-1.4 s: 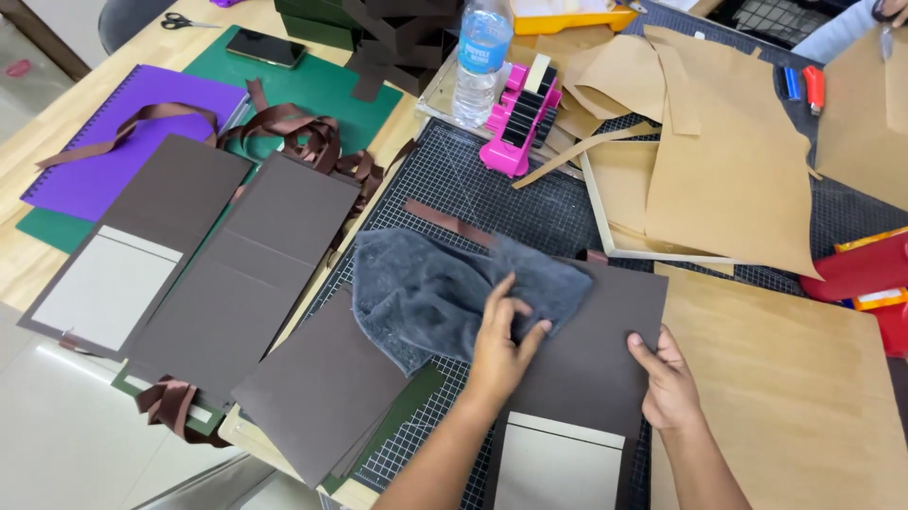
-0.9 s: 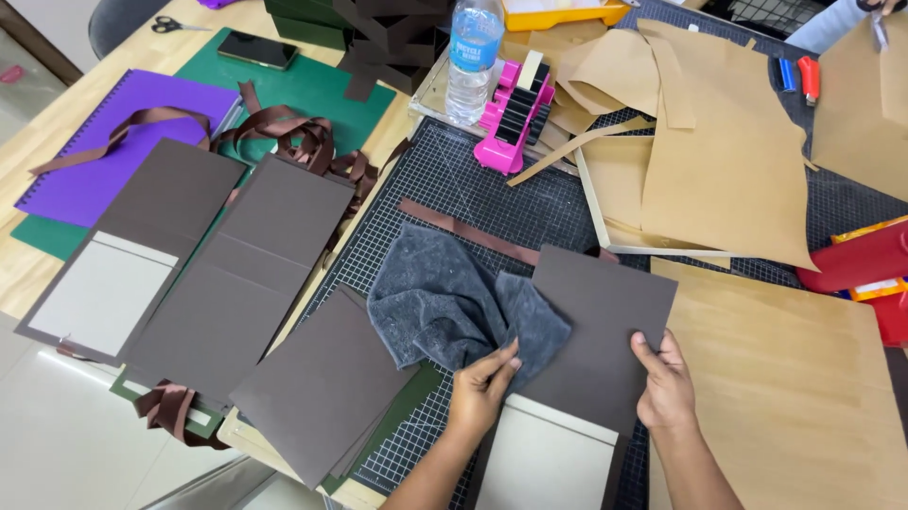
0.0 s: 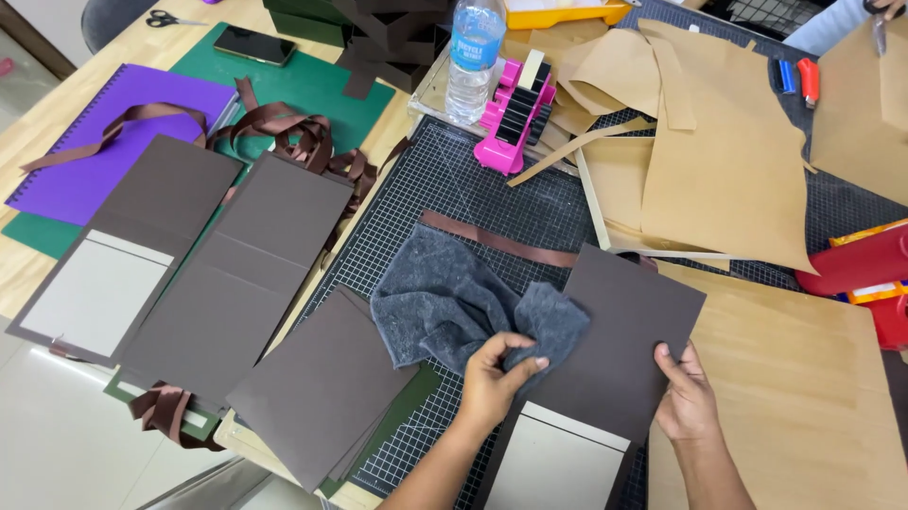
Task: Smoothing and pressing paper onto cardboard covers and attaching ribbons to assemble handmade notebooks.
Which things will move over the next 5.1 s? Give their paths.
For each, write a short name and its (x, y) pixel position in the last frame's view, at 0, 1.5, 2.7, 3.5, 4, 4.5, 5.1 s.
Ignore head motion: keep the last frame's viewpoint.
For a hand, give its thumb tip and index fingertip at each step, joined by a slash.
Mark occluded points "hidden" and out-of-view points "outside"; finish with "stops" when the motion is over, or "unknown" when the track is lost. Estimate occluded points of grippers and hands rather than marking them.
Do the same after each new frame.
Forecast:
gray-blue cloth: (465, 305) (456, 303) (476, 257) (326, 174) (352, 220) stops
brown notebook cover with white panel and ribbon: (589, 397) (579, 414) (554, 424) (556, 407) (556, 413) (569, 408) (544, 415)
left hand: (543, 362)/(534, 352) (524, 385)/(530, 368) (557, 288)/(572, 278) (324, 119)/(323, 96) (554, 374)/(564, 340) (573, 421)/(586, 367) (559, 441)/(575, 394)
right hand: (661, 351)/(662, 324) (638, 360)/(636, 332) (597, 359)/(591, 332) (590, 332)/(591, 317) (594, 353)/(617, 332) outside outside

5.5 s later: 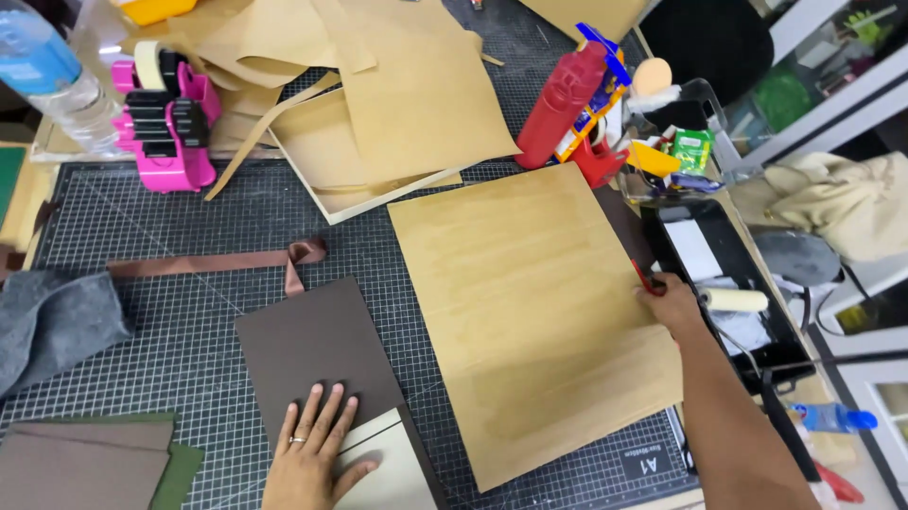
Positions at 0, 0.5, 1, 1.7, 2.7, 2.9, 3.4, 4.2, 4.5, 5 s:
red plastic squeegee: (644, 278) (667, 279) (514, 319) (297, 299) (306, 437) (272, 393) (250, 451) (231, 443) (229, 410) (196, 333)
left hand: (376, 461)/(354, 397) (378, 462)/(356, 397) (372, 470)/(349, 414) (329, 506)/(335, 476) (327, 505)/(337, 469) (321, 509)/(334, 473) outside/(336, 482) outside/(338, 480) outside/(338, 475) outside/(344, 477)
right hand: (637, 290)/(654, 275) (669, 277)/(679, 279) (533, 301)/(529, 299) (332, 304)/(314, 290) (366, 412)/(329, 398) (322, 384)/(306, 370) (326, 428)/(287, 422) (299, 415)/(262, 411) (293, 397)/(264, 383) (249, 327)/(224, 316)

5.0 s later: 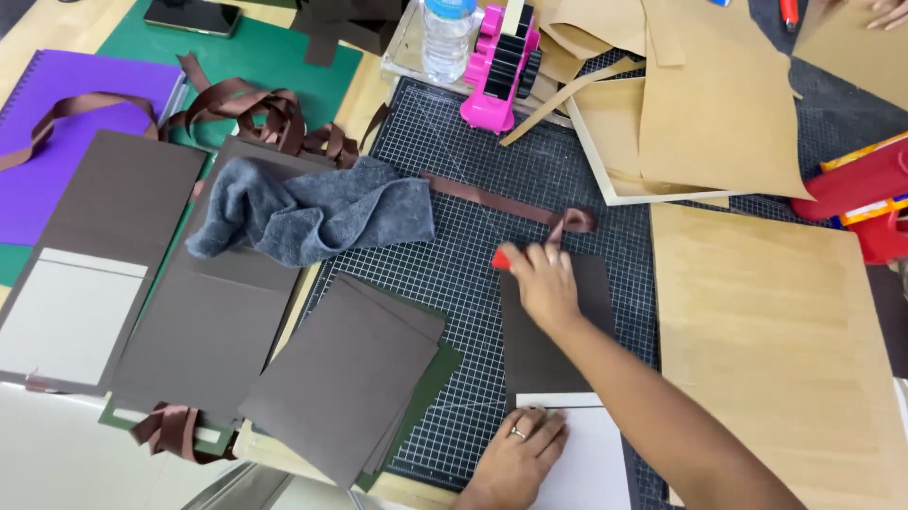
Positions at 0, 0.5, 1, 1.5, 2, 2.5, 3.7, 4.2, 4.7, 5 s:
red plastic squeegee: (505, 259) (531, 326) (543, 329) (550, 253) (555, 337) (573, 305) (588, 319) (586, 324) (590, 364) (591, 270)
left hand: (548, 459)/(567, 431) (553, 461)/(565, 432) (548, 458)/(563, 431) (547, 456)/(564, 432) (550, 453)/(565, 428) (562, 447)/(569, 415) (569, 455)/(570, 416) stops
right hand: (519, 268)/(505, 251) (548, 323)/(531, 302) (570, 324)/(545, 308) (563, 262)/(553, 247) (582, 334)/(560, 322) (592, 304)/(578, 292) (607, 325)/(590, 311) (605, 335)/(589, 323) (616, 364)/(595, 350) (608, 278)/(596, 264)

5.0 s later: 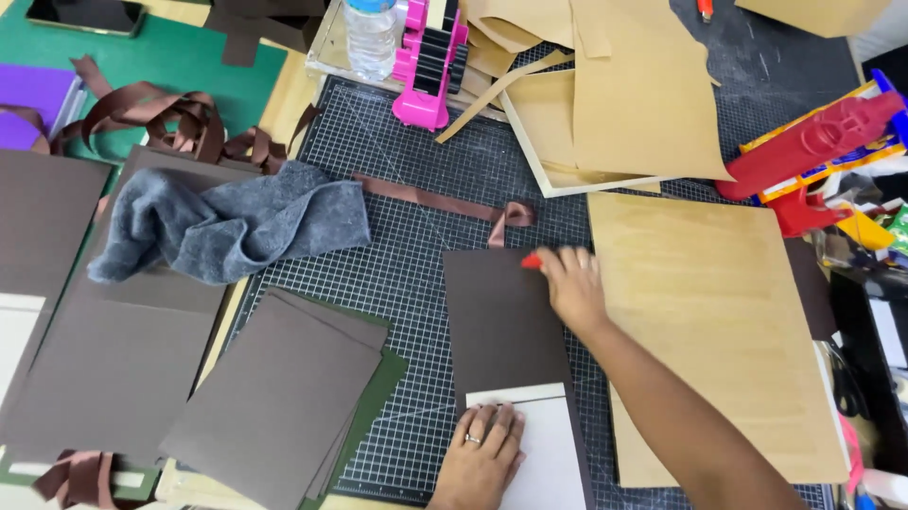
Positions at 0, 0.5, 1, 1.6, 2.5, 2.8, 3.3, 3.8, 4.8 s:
red plastic squeegee: (533, 262) (530, 269) (516, 249) (499, 254) (465, 250) (460, 243) (452, 284) (460, 318) (476, 379)
right hand: (551, 269)/(538, 255) (542, 271)/(534, 251) (528, 266)/(534, 235) (507, 268)/(515, 236) (473, 266)/(477, 231) (466, 261)/(468, 226) (483, 291)/(452, 269) (487, 325)/(458, 313) (504, 373)/(469, 357)

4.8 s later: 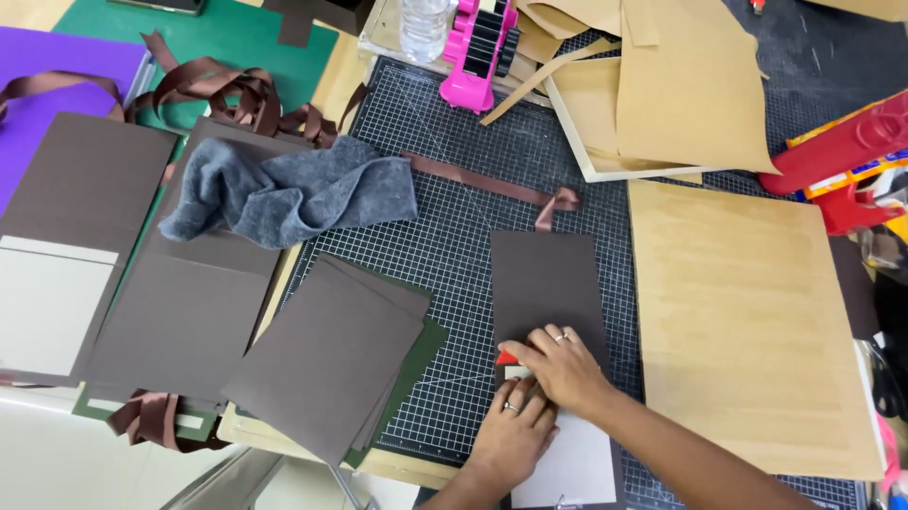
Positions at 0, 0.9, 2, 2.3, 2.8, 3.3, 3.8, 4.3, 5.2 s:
red plastic squeegee: (509, 357) (524, 277) (556, 308) (561, 307) (572, 345) (571, 351) (563, 272) (567, 235) (553, 226)
left hand: (558, 428)/(556, 399) (557, 426)/(556, 392) (560, 416)/(554, 391) (561, 414)/(553, 389) (562, 415)/(553, 391) (570, 412)/(567, 384) stops
right hand: (537, 354)/(504, 336) (541, 291)/(521, 270) (568, 318)/(554, 301) (575, 318)/(561, 302) (588, 345)/(573, 330) (588, 354)/(571, 335) (581, 282)/(567, 261) (580, 241)/(572, 223) (571, 234)/(559, 221)

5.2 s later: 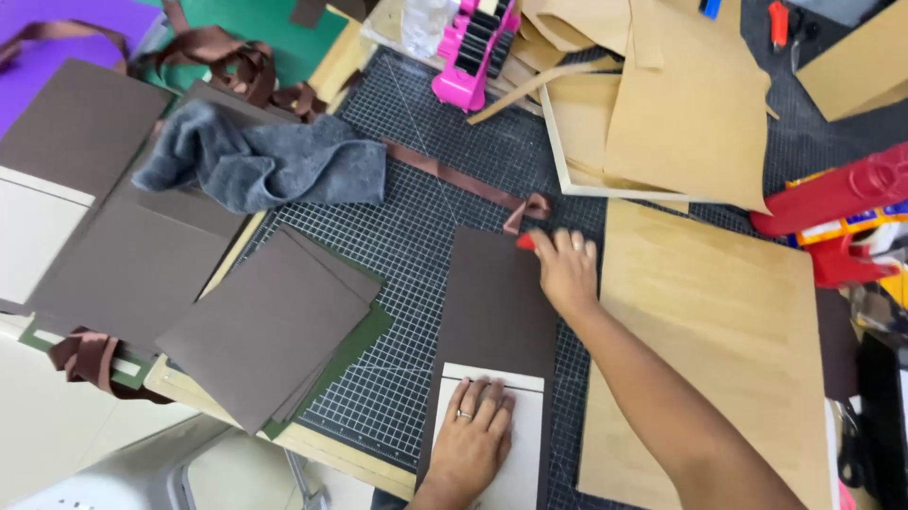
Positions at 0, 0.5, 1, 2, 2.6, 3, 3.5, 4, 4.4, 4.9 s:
red plastic squeegee: (528, 242) (523, 274) (515, 349) (503, 338) (489, 337) (472, 332) (458, 336) (454, 334) (465, 326) (491, 351)
right hand: (544, 253)/(534, 238) (544, 291)/(531, 271) (530, 348)/(520, 333) (516, 348)/(504, 324) (499, 346)/(487, 323) (486, 337)/(471, 311) (470, 340)/(453, 313) (466, 340)/(451, 313) (479, 335)/(465, 308) (507, 350)/(491, 325)

